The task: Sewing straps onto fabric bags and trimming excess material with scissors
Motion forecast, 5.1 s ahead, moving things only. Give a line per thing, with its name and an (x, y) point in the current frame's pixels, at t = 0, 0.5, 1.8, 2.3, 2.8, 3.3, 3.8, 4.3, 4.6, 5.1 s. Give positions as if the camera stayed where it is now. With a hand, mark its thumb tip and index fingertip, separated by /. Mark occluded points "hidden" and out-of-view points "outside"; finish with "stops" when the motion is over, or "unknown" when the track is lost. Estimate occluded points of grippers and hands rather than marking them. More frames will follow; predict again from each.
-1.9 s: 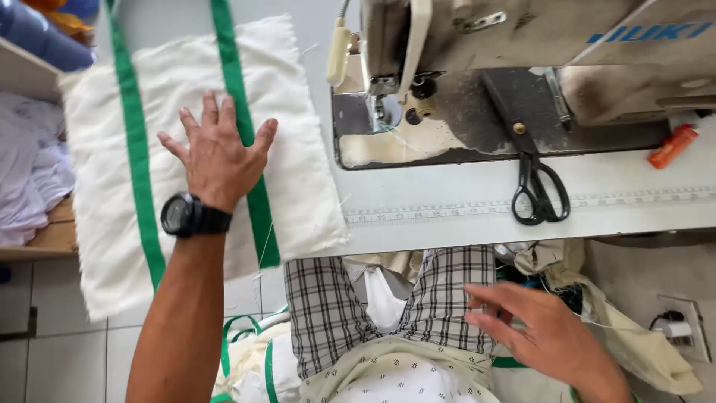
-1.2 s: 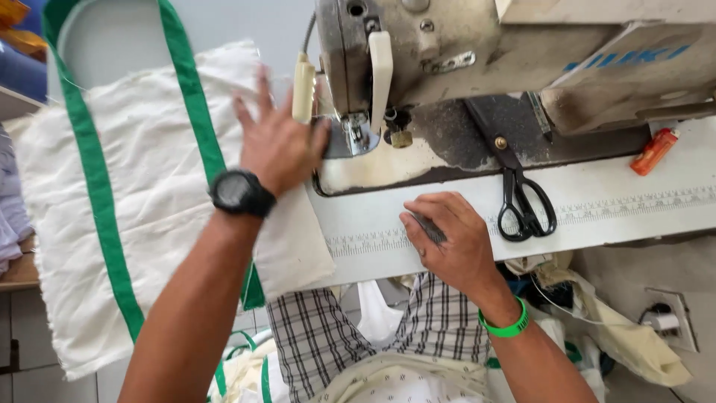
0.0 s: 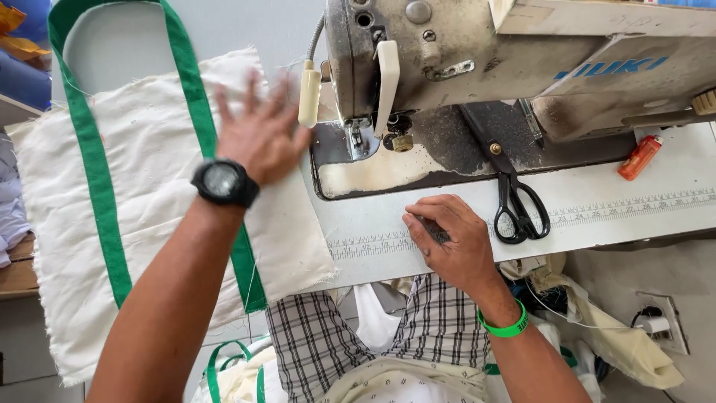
cream tote bag with green straps: (170, 207) (197, 232) (308, 174) (309, 166) (307, 160) (308, 159) (306, 163) (307, 164) (307, 164) (311, 158)
left hand: (310, 126)/(300, 81) (271, 188)/(262, 136) (315, 237)/(293, 173) (369, 221)/(350, 170) (352, 179)/(340, 135) (369, 186)/(343, 138) (366, 185)/(342, 138) (366, 188)/(346, 141) (368, 187)/(347, 140) (373, 189)/(358, 156)
right hand: (407, 220)/(408, 212) (393, 231)/(397, 209) (409, 264)/(402, 243) (371, 251)/(369, 196) (374, 240)/(371, 188) (371, 191)/(372, 139) (367, 200)/(368, 139) (368, 201)/(367, 139) (370, 201)/(373, 142) (560, 151)/(633, 118)

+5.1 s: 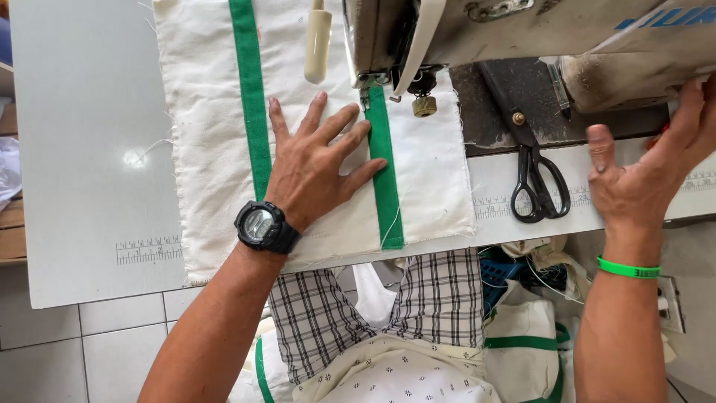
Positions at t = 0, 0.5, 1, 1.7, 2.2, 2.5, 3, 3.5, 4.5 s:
cream tote bag with green straps: (317, 129) (316, 126) (315, 126) (316, 134) (321, 132) (321, 128) (319, 113) (315, 79) (283, 26)
left hand: (384, 164)/(368, 127) (383, 161)/(367, 124) (383, 167)/(370, 128) (381, 219)/(380, 203) (423, 332)/(425, 319) (380, 220)/(381, 197) (373, 217)/(376, 197) (366, 179)/(366, 163) (355, 105)/(354, 83)
right hand: (593, 124)/(687, 86) (588, 131)/(658, 101) (595, 133)/(634, 121) (388, 277)/(414, 280) (435, 268)/(431, 249) (380, 261)/(388, 227) (373, 264)/(385, 219) (370, 220)/(379, 183) (385, 143)/(375, 106)

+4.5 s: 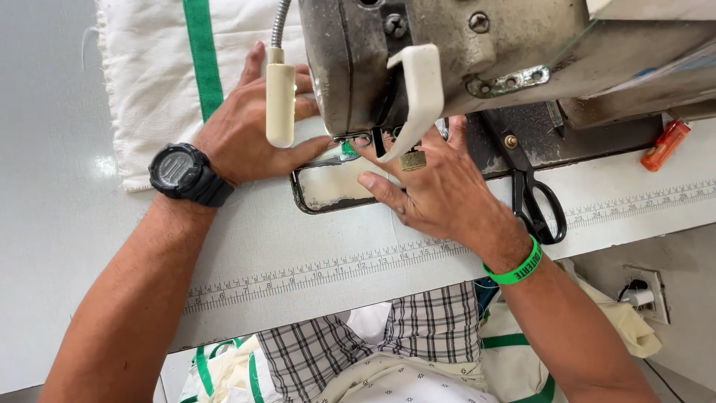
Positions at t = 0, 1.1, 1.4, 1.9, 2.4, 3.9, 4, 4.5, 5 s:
cream tote bag with green straps: (241, 62) (238, 58) (230, 47) (222, 29) (211, 23) (165, 22) (164, 21) (161, 28) (44, 210)
left hand: (332, 139)/(330, 114) (332, 104)/(333, 88) (326, 110)/(321, 102) (299, 70)/(305, 21) (303, 74)/(306, 31) (272, 84)/(285, 39) (276, 86)/(283, 37) (280, 89)/(281, 46) (116, 154)/(79, 120)
right hand: (368, 184)/(354, 138) (601, 158)/(668, 121) (595, 140)/(620, 137) (521, 236)/(529, 217) (523, 235)/(528, 206) unknown

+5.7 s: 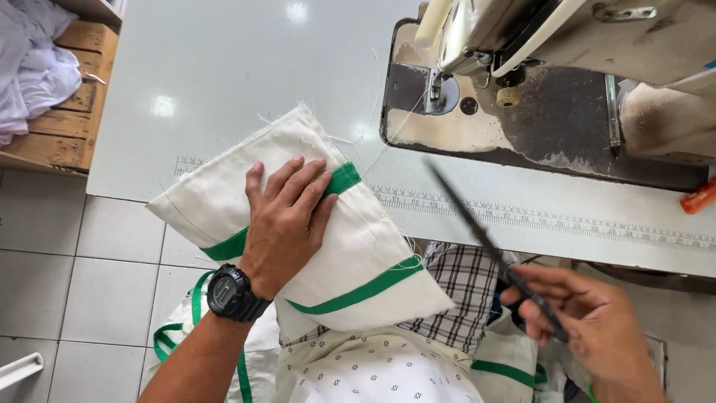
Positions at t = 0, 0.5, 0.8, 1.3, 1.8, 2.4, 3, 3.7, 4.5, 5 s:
cream tote bag with green straps: (308, 235) (293, 219) (290, 212) (292, 206) (288, 208) (208, 159) (239, 167) (240, 168) (220, 136) hidden
black tailor scissors: (501, 260) (417, 250) (411, 243) (389, 207) (471, 224) (502, 258) (416, 250) (440, 222) (582, 165) (579, 166)
left hand: (333, 198)/(332, 176) (332, 195)/(321, 175) (333, 193)/(322, 174) (334, 191)/(321, 174) (319, 186)/(299, 163) (286, 123)/(271, 99) (353, 207)/(334, 175) (351, 208)/(325, 169) (118, 53)/(191, 41) unknown
right hand: (516, 312)/(513, 273) (443, 302)/(436, 273) (432, 297)/(430, 266) (404, 256)/(407, 237) (485, 274)/(487, 243) (521, 305)/(515, 272) (425, 311)/(431, 273) (446, 277)/(450, 249) (571, 218)/(582, 185) (567, 219)/(578, 185)

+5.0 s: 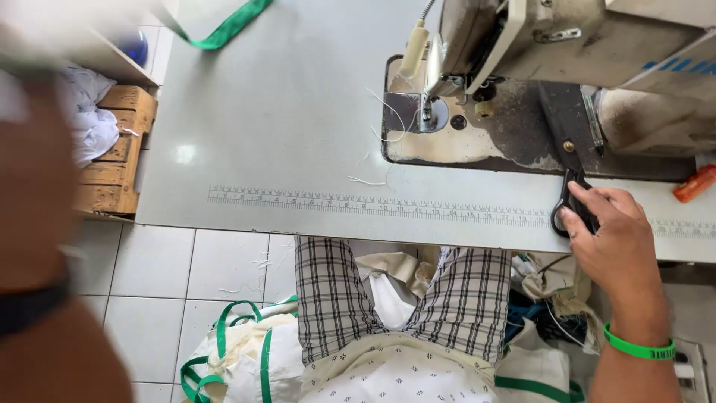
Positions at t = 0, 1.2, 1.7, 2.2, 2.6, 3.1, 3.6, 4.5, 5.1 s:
cream tote bag with green straps: hidden (268, 100) (239, 102) (245, 109) (252, 116) (210, 168) (373, 318) outside hidden
right hand: (567, 216)/(572, 183) (571, 212)/(582, 183) (568, 214)/(579, 184) (565, 219)/(573, 186) (561, 219)/(569, 185) (506, 256)/(517, 243) (415, 339)/(407, 332) outside/(583, 389) outside

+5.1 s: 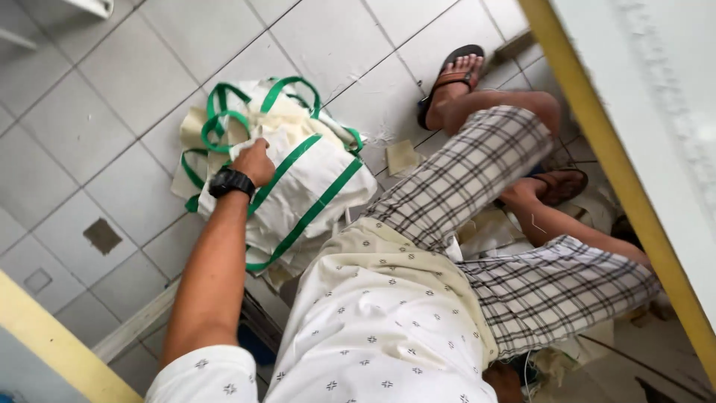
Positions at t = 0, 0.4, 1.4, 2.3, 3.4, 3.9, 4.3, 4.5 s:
cream tote bag with green straps: (296, 190) (301, 212) hidden outside outside outside outside outside
left hand: (264, 158)/(268, 146) (282, 218)/(261, 205) unknown
right hand: (474, 378)/(480, 369) (582, 318)/(595, 317) outside outside outside outside outside outside

